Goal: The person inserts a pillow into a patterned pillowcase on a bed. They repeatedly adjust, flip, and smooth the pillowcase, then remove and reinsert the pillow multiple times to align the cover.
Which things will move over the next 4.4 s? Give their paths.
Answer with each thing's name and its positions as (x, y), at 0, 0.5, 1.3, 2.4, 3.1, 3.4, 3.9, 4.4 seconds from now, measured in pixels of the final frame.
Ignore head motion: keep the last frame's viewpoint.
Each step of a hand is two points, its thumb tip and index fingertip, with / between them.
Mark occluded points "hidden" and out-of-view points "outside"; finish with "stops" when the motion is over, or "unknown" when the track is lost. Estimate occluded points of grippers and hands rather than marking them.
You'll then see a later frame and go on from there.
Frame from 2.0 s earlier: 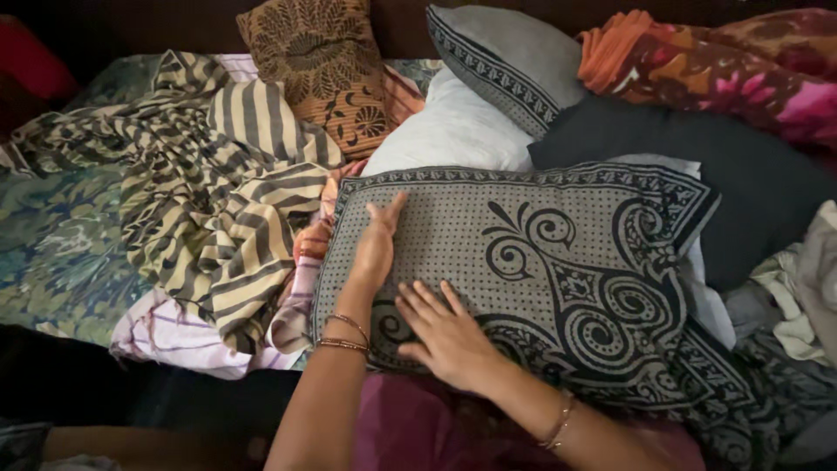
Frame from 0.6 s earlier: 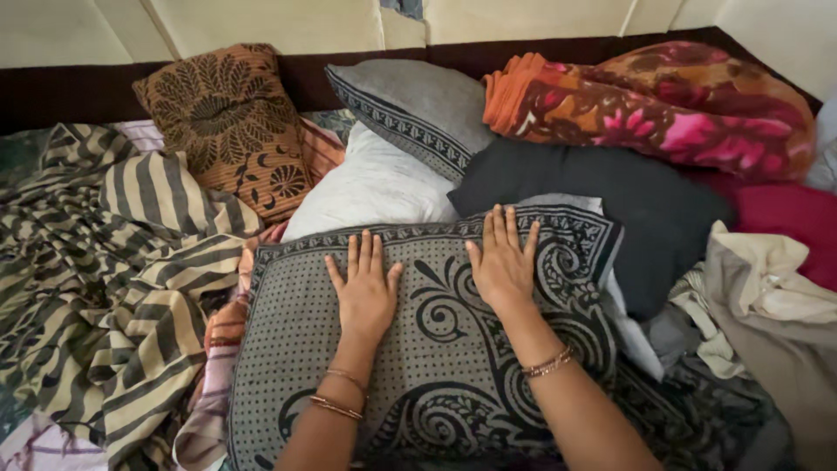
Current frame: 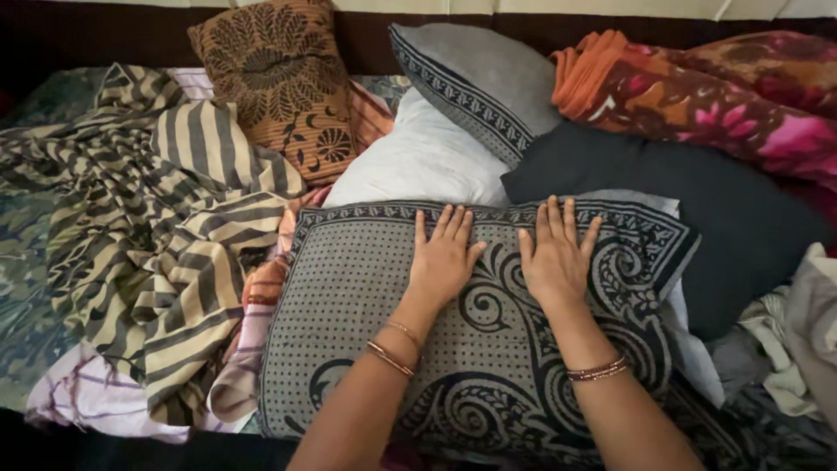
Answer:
pillow in grey case with black swirls: (471, 324) (471, 324) (471, 324) (476, 337) (478, 320) (470, 328) (493, 333) (469, 324)
left hand: (485, 244)/(469, 208) (393, 221)/(373, 198) (331, 274)/(308, 245) (413, 300)/(397, 265) stops
right hand: (523, 229)/(547, 204) (512, 221)/(539, 193) (574, 294)/(599, 256) (680, 326)/(640, 307) (692, 391)/(654, 382) (636, 466)/(632, 438) (733, 361)/(716, 357) (601, 251)/(637, 221)

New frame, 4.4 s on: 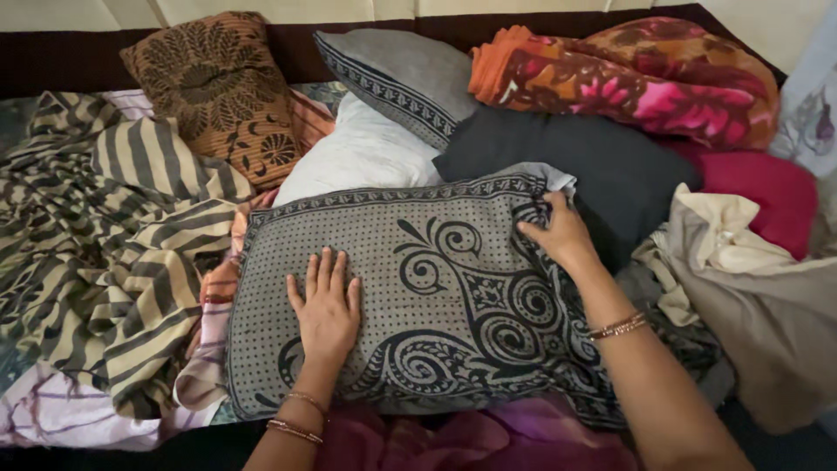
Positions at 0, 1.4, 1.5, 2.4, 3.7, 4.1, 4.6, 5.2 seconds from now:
left hand: (355, 281)/(340, 253) (355, 285)/(341, 256) (354, 284)/(340, 255) (510, 311)/(497, 266) (376, 242)/(366, 210) (262, 278)/(242, 262) (268, 286)/(246, 280) (258, 275)/(242, 268)
right hand: (520, 223)/(547, 193) (574, 268)/(596, 237) (498, 282)/(514, 239) (521, 261)/(548, 229) (414, 223)/(422, 195) (529, 271)/(548, 237) (532, 262)/(537, 259) (529, 272)/(525, 268)

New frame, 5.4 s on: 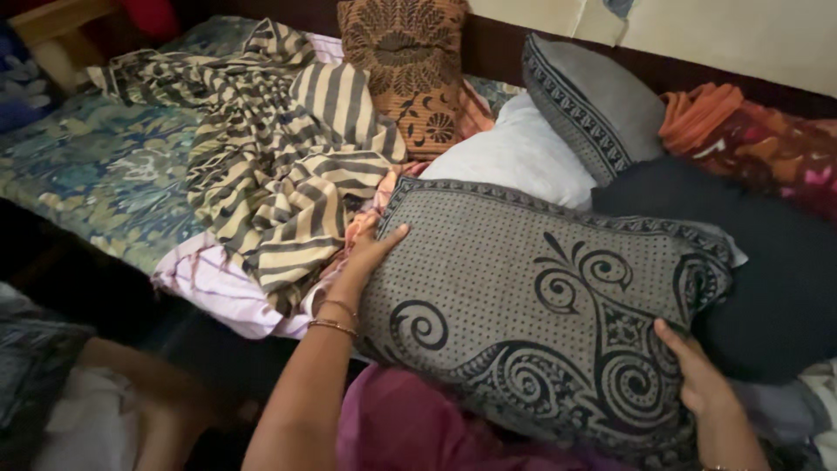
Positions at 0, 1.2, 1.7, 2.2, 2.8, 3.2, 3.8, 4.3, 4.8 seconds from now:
pillow in grey case with black swirls: (530, 314) outside hidden hidden hidden hidden hidden hidden hidden
empty grey pillowcase with black swirls: (778, 425) (778, 425) (778, 425) (778, 425) (778, 425) (731, 404) (796, 447) (697, 427) (507, 321)
right hand: (657, 323)/(651, 319) outside (312, 316)/(295, 278) (559, 346)/(567, 318) (566, 312)/(575, 281) (659, 349)/(662, 320) (795, 365)/(791, 349) outside (650, 299)/(670, 270)

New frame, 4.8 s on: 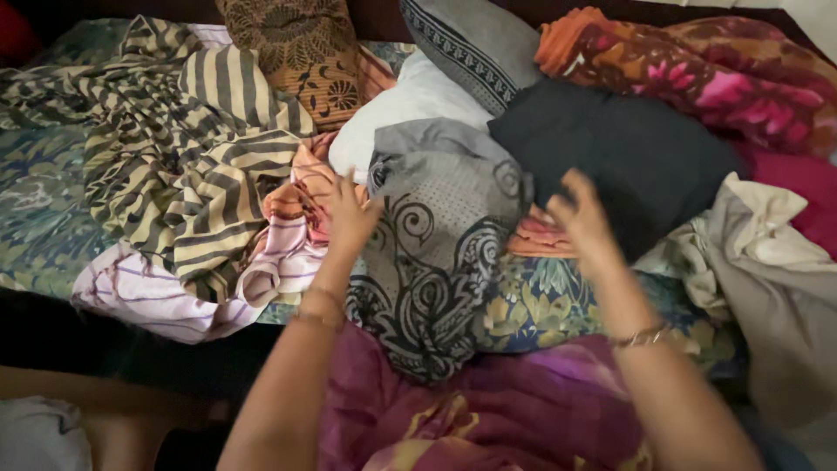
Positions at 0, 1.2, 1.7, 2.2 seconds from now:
empty grey pillowcase with black swirls: (432, 242) (453, 260) (455, 287) (460, 282)
left hand: (380, 200)/(346, 166) (516, 362)/(548, 325) (420, 271)/(413, 228) (391, 246)/(387, 244)
right hand: (551, 200)/(566, 174) (539, 257)/(539, 240) (497, 272)/(512, 241) (535, 255)/(537, 244)

